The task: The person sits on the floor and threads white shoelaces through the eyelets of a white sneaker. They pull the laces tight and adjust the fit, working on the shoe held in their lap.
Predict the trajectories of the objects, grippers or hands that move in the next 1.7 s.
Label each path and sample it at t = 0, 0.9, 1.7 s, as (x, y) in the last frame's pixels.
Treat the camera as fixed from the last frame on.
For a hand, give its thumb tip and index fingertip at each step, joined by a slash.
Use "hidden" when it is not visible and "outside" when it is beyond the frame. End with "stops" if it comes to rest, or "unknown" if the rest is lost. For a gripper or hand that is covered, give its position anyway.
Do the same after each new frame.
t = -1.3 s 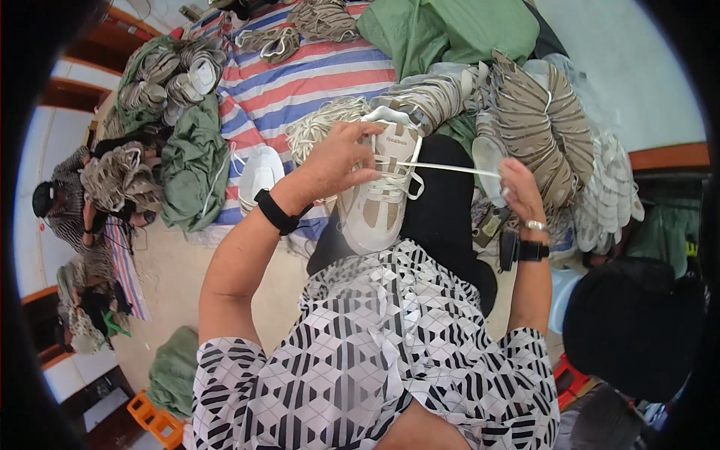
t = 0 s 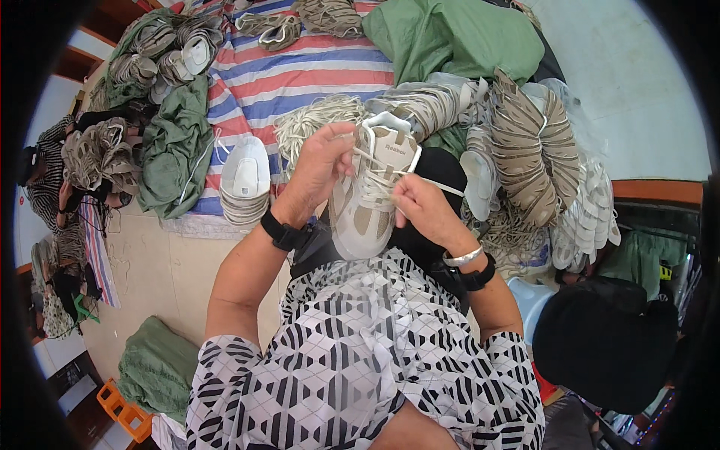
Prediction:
left hand: (351, 139)/(352, 129) (359, 159)/(373, 137) (367, 154)/(375, 150)
right hand: (395, 203)/(398, 202) (419, 177)/(416, 167) (384, 190)/(381, 181)

